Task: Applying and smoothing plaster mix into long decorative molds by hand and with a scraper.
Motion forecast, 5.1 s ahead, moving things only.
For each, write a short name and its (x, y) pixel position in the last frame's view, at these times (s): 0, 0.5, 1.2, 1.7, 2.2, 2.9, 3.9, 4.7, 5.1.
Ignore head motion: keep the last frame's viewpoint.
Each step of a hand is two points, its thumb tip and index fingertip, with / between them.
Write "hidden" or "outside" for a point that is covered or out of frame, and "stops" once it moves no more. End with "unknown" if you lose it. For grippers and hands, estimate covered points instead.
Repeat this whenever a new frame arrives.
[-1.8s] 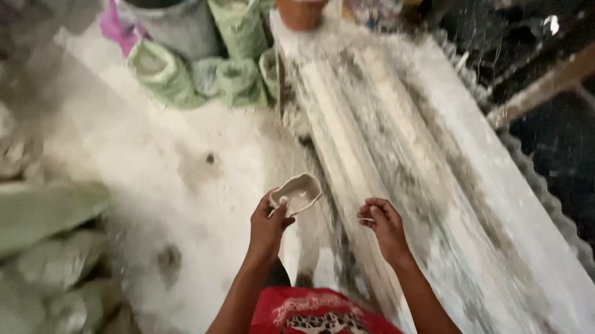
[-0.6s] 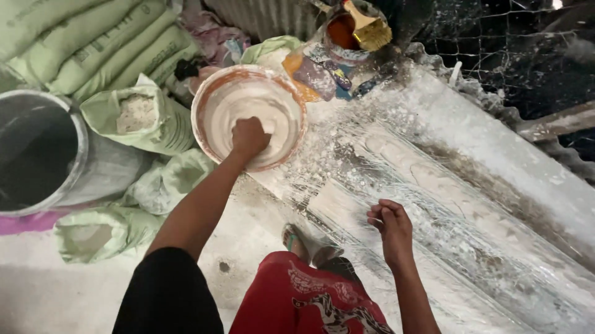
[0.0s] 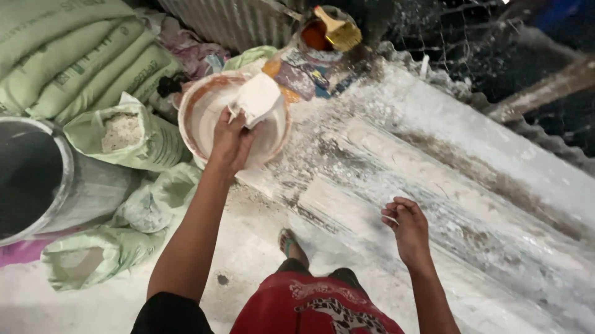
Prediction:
small white plastic scoop: (257, 98) (326, 193) (316, 194) (433, 255) outside outside outside outside outside
left hand: (242, 109)/(239, 100) (317, 195)/(306, 194) (309, 203)/(304, 183) (424, 264)/(432, 243) outside outside outside outside outside
right hand: (400, 206)/(396, 199) (447, 277)/(443, 269) outside outside outside outside outside outside outside

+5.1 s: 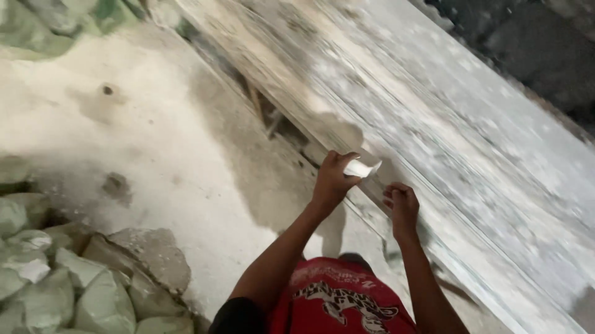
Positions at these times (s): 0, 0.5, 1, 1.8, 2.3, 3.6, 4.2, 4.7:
small white plastic scoop: (361, 166) (246, 40) outside outside outside hidden hidden hidden
left hand: (362, 180)/(358, 156) (252, 40)/(242, 22) outside outside outside (241, 17)/(232, 1) (362, 169)/(353, 153) (531, 273)/(528, 255)
right hand: (393, 192)/(393, 186) (333, 65)/(336, 61) outside outside outside (337, 51)/(331, 32) (441, 148)/(436, 128) (556, 238)/(543, 214)

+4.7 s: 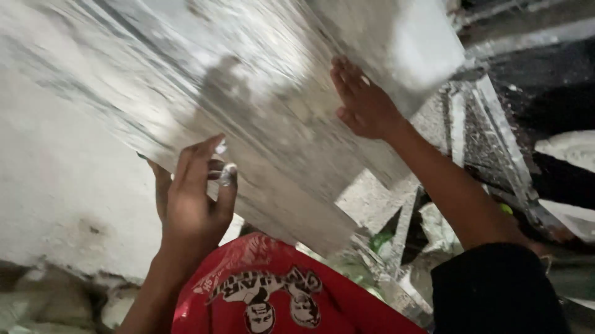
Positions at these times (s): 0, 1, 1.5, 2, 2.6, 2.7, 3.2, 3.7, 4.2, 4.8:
left hand: (229, 172)/(224, 139) (311, 250)/(307, 224) (257, 221)/(247, 189) outside unknown
right hand: (338, 109)/(330, 70) (382, 159)/(382, 129) (307, 97)/(318, 52) outside unknown

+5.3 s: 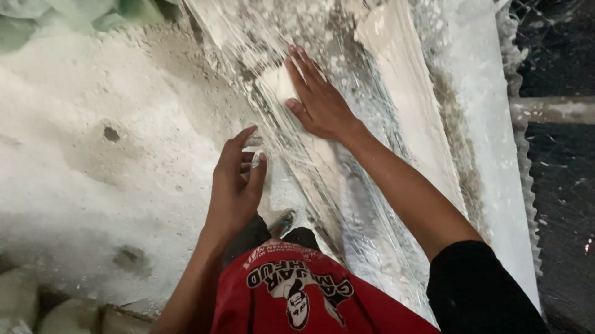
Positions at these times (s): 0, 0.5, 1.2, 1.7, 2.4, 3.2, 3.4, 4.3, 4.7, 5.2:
left hand: (261, 158)/(256, 131) (346, 300)/(341, 275) outside (432, 314)/(433, 306) outside/(434, 333) outside outside (419, 317)/(416, 309) (413, 331)/(405, 319) (404, 333)/(397, 320)
right hand: (288, 102)/(288, 61) (369, 251)/(371, 226) (437, 318)/(442, 307) (442, 280)/(447, 273) (440, 314)/(444, 308) (436, 312)/(443, 311) (435, 308)/(446, 309) (432, 260)/(446, 261) (424, 265)/(438, 260) (409, 262)/(424, 255)

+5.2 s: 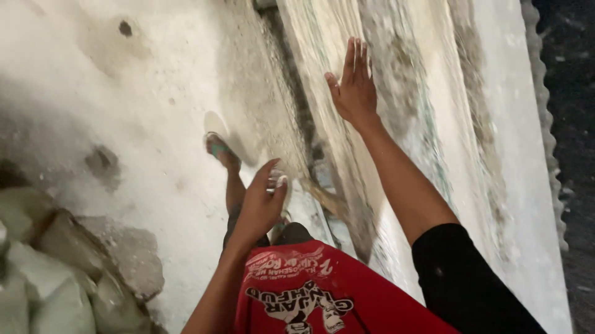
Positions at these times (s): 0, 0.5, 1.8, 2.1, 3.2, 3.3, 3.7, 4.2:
left hand: (285, 183)/(279, 161) outside outside outside (332, 20)/(341, 42) (351, 61)/(358, 78) (376, 147)/(381, 161) (409, 253)/(413, 261)
right hand: (328, 73)/(352, 43) outside outside outside (341, 71)/(342, 96) (350, 104)/(373, 118) (376, 202)/(394, 218) (413, 284)/(425, 294)

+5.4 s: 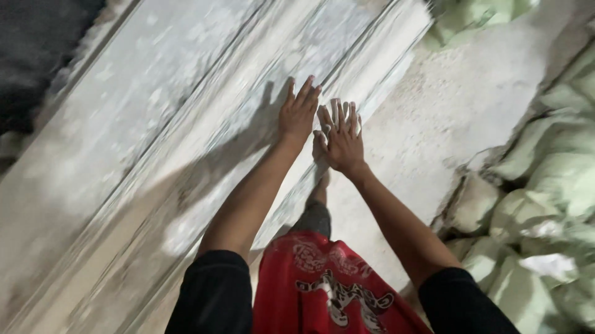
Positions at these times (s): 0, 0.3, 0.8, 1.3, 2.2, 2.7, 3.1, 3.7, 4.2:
left hand: (312, 110)/(318, 97) (360, 57)/(362, 49) outside (392, 28)/(379, 25) (420, 5)/(418, 7) (400, 35)/(403, 37) (419, 9)/(405, 1) (421, 47)/(412, 47) (403, 64)/(396, 69)
right hand: (316, 135)/(325, 108) (371, 74)/(381, 51) outside outside outside (412, 15)/(399, 12) (394, 25)/(383, 2) (406, 11)/outside (376, 54)/(358, 60)

